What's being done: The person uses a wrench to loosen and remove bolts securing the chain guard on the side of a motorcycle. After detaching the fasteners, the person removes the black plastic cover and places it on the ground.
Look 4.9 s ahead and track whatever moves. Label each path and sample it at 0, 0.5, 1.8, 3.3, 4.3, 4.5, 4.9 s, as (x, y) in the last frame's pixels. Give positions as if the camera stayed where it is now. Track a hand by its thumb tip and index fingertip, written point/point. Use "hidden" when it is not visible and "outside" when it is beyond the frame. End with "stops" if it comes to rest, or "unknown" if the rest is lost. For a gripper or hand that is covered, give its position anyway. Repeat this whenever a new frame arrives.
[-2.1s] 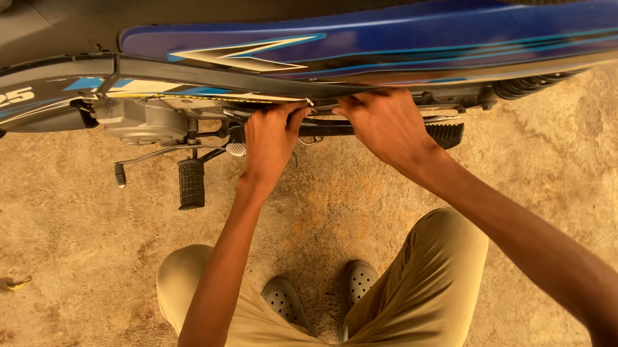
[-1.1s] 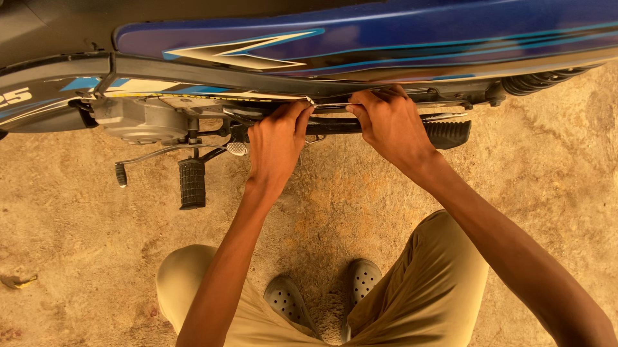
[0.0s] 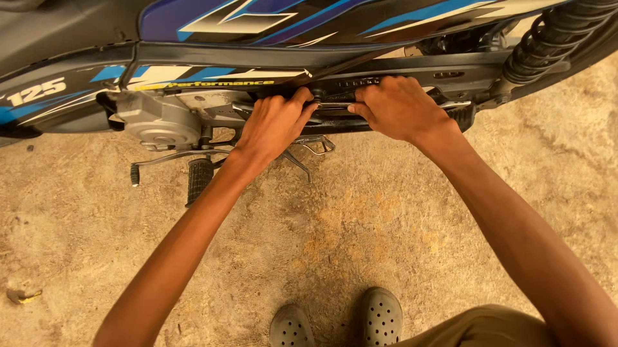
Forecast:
silver combination wrench: (340, 105) (340, 105) (341, 103) (346, 93) (341, 99) stops
right hand: (350, 108)/(372, 108) (346, 113)/(360, 107) (360, 106)/(360, 100) (355, 96)/(352, 87) (362, 101)/(359, 98) stops

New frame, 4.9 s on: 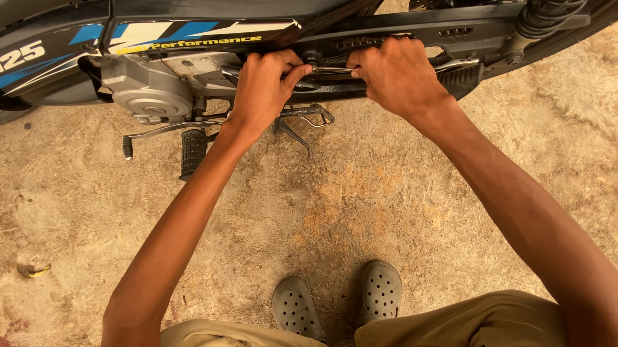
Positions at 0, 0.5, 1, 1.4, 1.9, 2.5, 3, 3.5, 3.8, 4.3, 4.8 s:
silver combination wrench: (339, 69) (338, 68) (340, 57) (329, 59) (355, 46) (349, 41) (346, 41) (339, 46) (341, 46) (344, 47) (346, 53)
left hand: (306, 72)/(302, 70) (310, 64)/(304, 65) (305, 66)/(303, 67) (302, 68)/(302, 69) (311, 72)/(294, 59) (303, 71)/(313, 89) (305, 76)/(312, 84) (308, 74)/(316, 93) (305, 77)/(314, 90) (304, 70)/(308, 84) (306, 69)/(307, 78)
right hand: (359, 71)/(360, 66) (358, 68)/(363, 66) (356, 55)/(355, 44) (346, 50)/(344, 48) (377, 41)/(377, 36) (371, 40)/(370, 33) (368, 38)/(363, 29) (357, 44)/(355, 33) (360, 45)/(360, 35) (361, 46)/(360, 34) (361, 52)/(359, 42)

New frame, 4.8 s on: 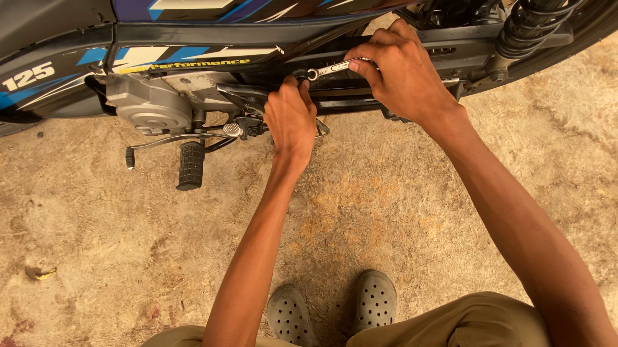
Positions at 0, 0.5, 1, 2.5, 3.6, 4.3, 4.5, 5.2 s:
silver combination wrench: (337, 67) (339, 69) (339, 71) (341, 71) (342, 72) (339, 72) (340, 71) (332, 82)
left hand: (302, 82)/(303, 91) (305, 84)/(304, 95) (309, 84)/(302, 96) (298, 86)/(303, 94) (307, 84)/(302, 101) (299, 90)/(303, 100) (302, 84)/(302, 105) (301, 78)/(288, 97)
right hand: (351, 68)/(349, 58) (354, 69)/(352, 59) (355, 69)/(351, 59) (357, 69)/(354, 61) (358, 73)/(356, 63) (356, 72)/(354, 63) (356, 71)/(354, 63) (350, 81)/(349, 78)

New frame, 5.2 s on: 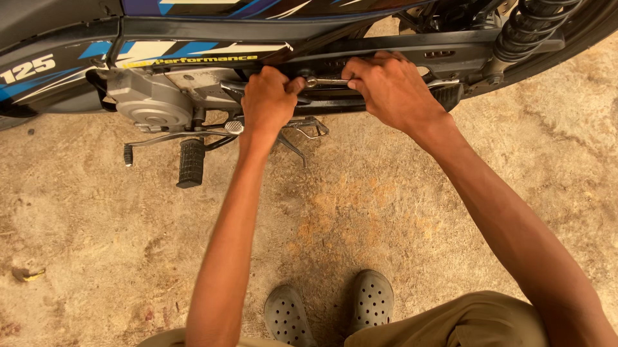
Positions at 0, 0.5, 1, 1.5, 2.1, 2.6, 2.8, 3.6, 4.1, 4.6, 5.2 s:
silver combination wrench: (335, 82) (331, 85) (331, 87) (328, 79) (333, 86) (330, 84) (332, 76) (354, 59) (350, 63) (348, 66) (345, 69)
left hand: (304, 78)/(290, 96) (299, 90)/(292, 87) (291, 81)/(297, 76) (290, 80)/(294, 83) (303, 82)/(295, 83) (294, 84)/(295, 83) (295, 82)/(294, 86) (290, 89)/(298, 89) (304, 77)/(300, 92) (313, 81)/(300, 100) (315, 77)/(304, 99)
right hand: (353, 81)/(352, 79) (356, 82)/(354, 81) (355, 84)/(347, 85) (348, 79)/(346, 67) (363, 81)/(354, 82) (354, 84)/(347, 78) (356, 77)/(348, 68) (373, 62)/(370, 54) (367, 65)/(364, 56) (364, 68)/(362, 58) (365, 72)/(362, 61)

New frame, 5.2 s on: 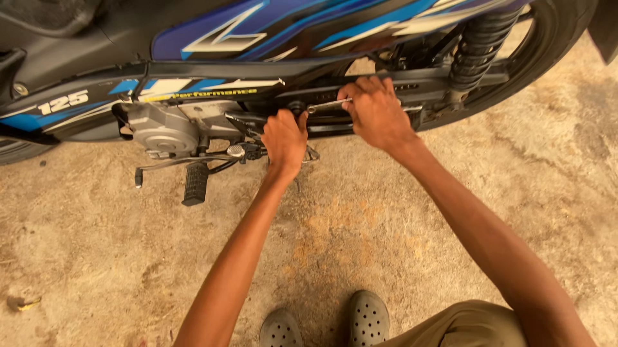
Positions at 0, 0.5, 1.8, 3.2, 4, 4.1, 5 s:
silver combination wrench: (330, 104) (332, 107) (335, 112) (336, 110) (337, 112) stops
left hand: (305, 111)/(295, 130) (296, 108)/(291, 118) (297, 117)/(300, 121) (299, 109)/(297, 125) stops
right hand: (348, 106)/(345, 97) (351, 111)/(351, 103) (356, 114)/(354, 108) stops

